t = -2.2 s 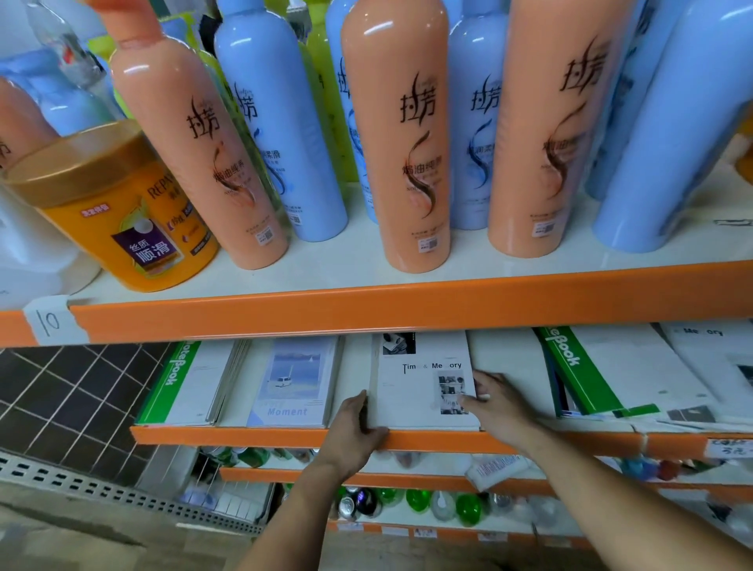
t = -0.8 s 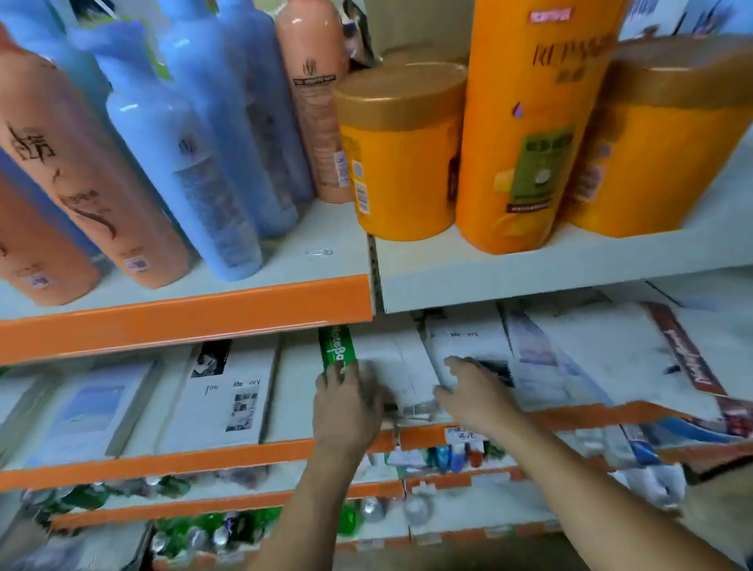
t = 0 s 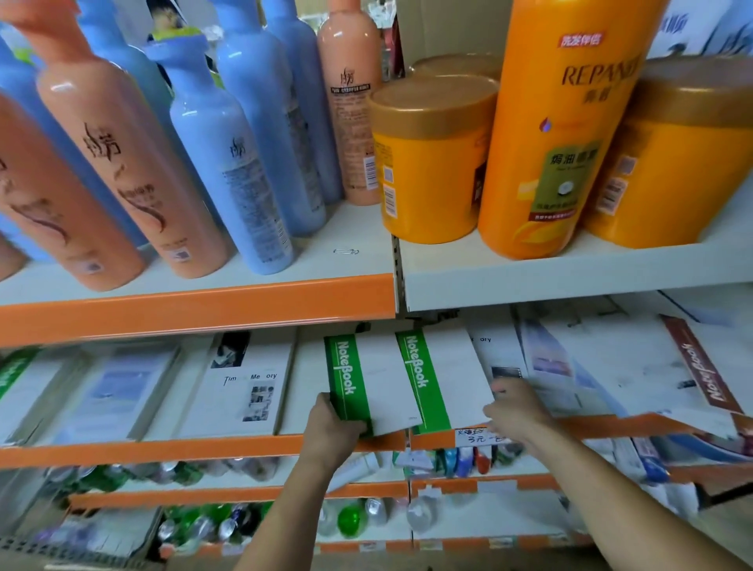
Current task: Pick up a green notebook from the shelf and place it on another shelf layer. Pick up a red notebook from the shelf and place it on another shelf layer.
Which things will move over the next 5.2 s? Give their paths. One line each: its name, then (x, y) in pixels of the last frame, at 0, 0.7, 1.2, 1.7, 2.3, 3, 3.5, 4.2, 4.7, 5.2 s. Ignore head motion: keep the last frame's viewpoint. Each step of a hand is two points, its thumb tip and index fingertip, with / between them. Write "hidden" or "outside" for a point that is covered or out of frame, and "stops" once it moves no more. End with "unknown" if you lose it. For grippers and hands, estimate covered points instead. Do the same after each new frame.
green and white notebooks: (400, 380) (414, 399) (261, 415) (120, 447) (31, 401) outside (8, 404) stops
left hand: (360, 430)/(341, 406) (397, 455)/(400, 420) (195, 482)/(193, 438) (38, 526)/(40, 483) outside outside outside outside outside (5, 401)/(20, 363)
right hand: (494, 413)/(478, 406) (461, 417)/(450, 416) (304, 455)/(298, 448) (156, 484)/(160, 466) (62, 420)/(60, 408) (8, 418)/outside (9, 426)/outside (11, 426)/(5, 414) outside/(19, 375) (67, 397)/(101, 355)

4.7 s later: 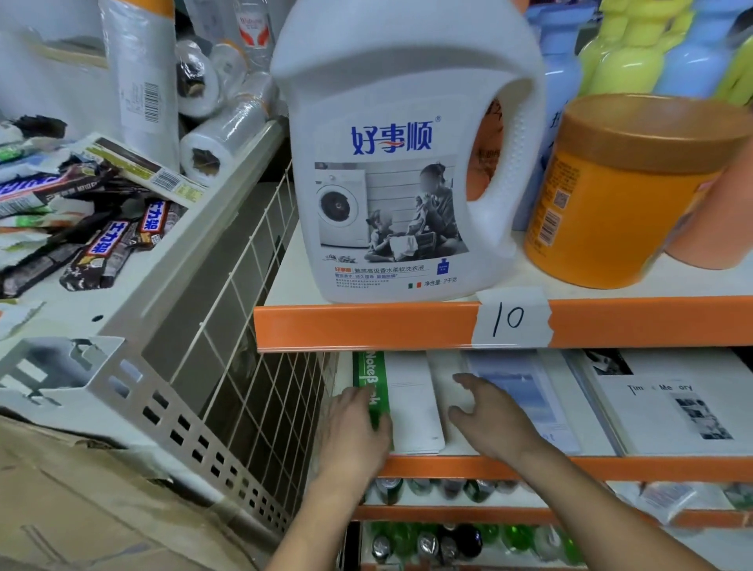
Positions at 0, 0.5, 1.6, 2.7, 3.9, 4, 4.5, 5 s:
left hand: (384, 406)/(370, 374) (549, 403)/(525, 359) outside outside outside outside outside outside
right hand: (451, 406)/(455, 372) (582, 402)/(578, 354) outside outside outside outside outside outside

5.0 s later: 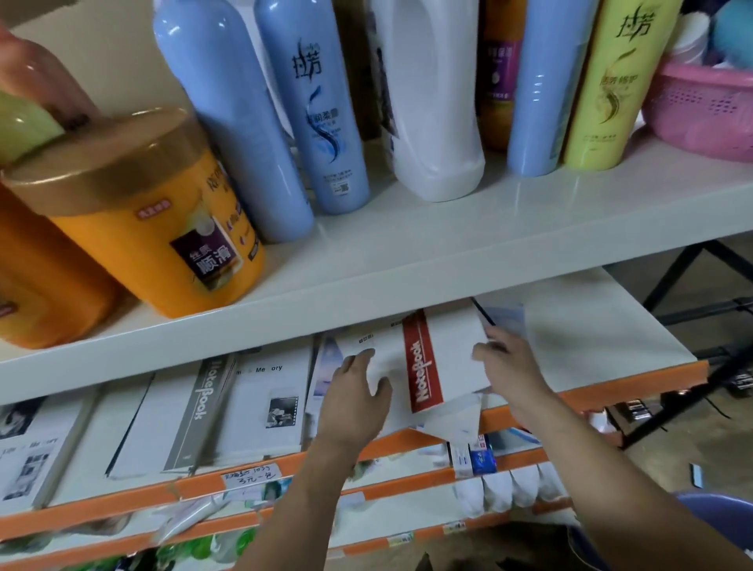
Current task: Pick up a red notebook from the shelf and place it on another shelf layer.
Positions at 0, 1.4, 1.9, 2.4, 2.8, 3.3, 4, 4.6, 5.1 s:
red and white notebook: (447, 356) (376, 430) (294, 409) (113, 438) (72, 448) outside outside outside outside
left hand: (383, 377)/(373, 350) (291, 411)/(311, 390) (183, 458)/(176, 423) outside outside outside outside outside outside
right hand: (477, 355)/(465, 340) (410, 404)/(406, 396) (303, 420)/(308, 411) (101, 486)/(97, 477) (55, 471)/(60, 455) outside outside outside outside

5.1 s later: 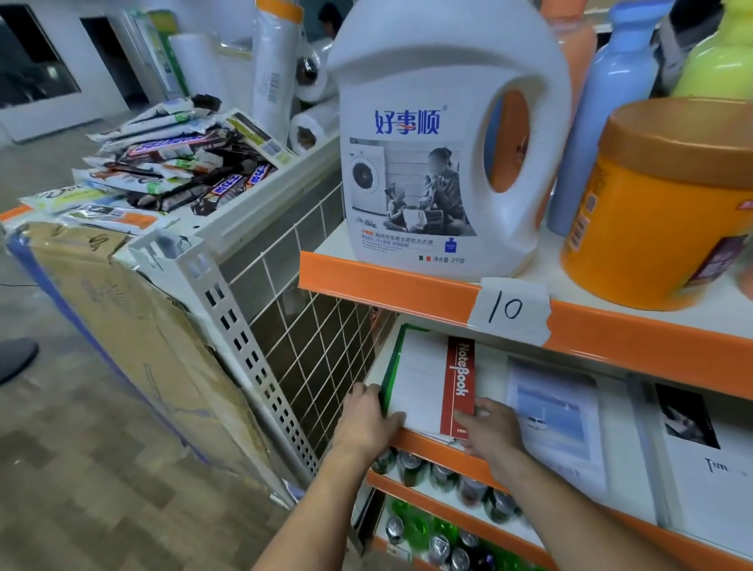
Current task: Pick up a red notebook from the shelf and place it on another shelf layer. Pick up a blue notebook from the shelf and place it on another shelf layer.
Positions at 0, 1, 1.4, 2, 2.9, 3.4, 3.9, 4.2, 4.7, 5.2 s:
left hand: (403, 408)/(383, 387) (389, 401)/(386, 400) (418, 399)/(408, 369) (653, 466)/(635, 413) outside outside outside outside outside outside
right hand: (454, 409)/(460, 400) (439, 409)/(436, 406) (482, 419)/(493, 394) (694, 481)/(692, 424) outside outside outside outside outside outside

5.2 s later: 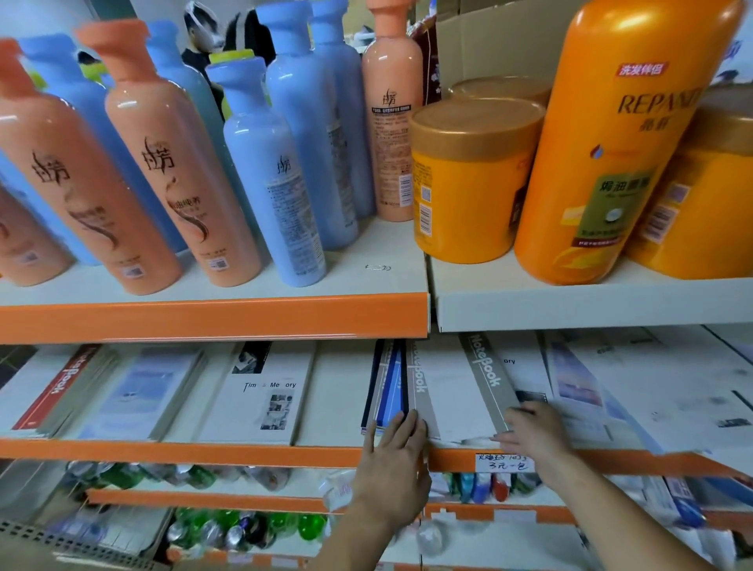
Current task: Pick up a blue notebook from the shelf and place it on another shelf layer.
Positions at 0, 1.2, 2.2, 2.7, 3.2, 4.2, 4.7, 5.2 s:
blue and white notebooks: (392, 383) (429, 382) (466, 403) (478, 411) (329, 424) (139, 424) (110, 397) (63, 394)
gray and white notebook: (474, 384) (553, 380) stops
gray and white notebook: (426, 386) (480, 382) (520, 385) stops
left hand: (427, 461)/(423, 409) (423, 412)/(401, 389) (435, 419)/(435, 411) (454, 423)/(436, 408) (277, 468)/(273, 440) (38, 476)/(47, 463) outside outside
right hand: (508, 415)/(503, 411) (457, 432)/(445, 403) (507, 416)/(512, 430) (511, 416)/(512, 422) (361, 424)/(363, 405) (160, 416)/(155, 410) (123, 390)/(121, 385) (71, 395)/(72, 405)

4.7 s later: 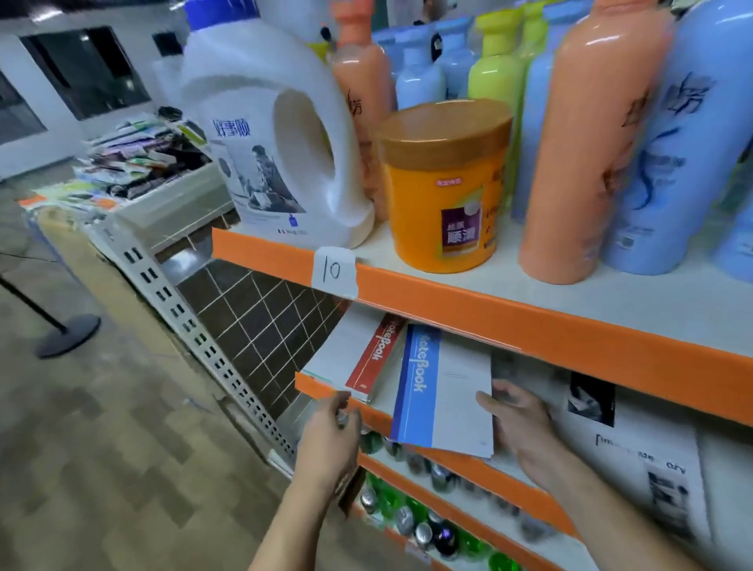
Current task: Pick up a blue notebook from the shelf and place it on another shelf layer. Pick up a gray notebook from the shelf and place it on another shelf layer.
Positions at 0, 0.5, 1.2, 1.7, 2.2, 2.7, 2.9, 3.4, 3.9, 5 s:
blue and white notebooks: (444, 391) (379, 362) (358, 351) (366, 349) stops
left hand: (355, 404)/(350, 390) (324, 363)/(318, 351) (314, 359)/(324, 356) (342, 348)/(349, 326) (513, 426)/(523, 380) outside outside outside outside outside
right hand: (478, 396)/(476, 390) (394, 369)/(395, 380) (374, 354)/(373, 373) (385, 368)/(404, 343) (573, 463)/(612, 422) outside outside outside outside outside

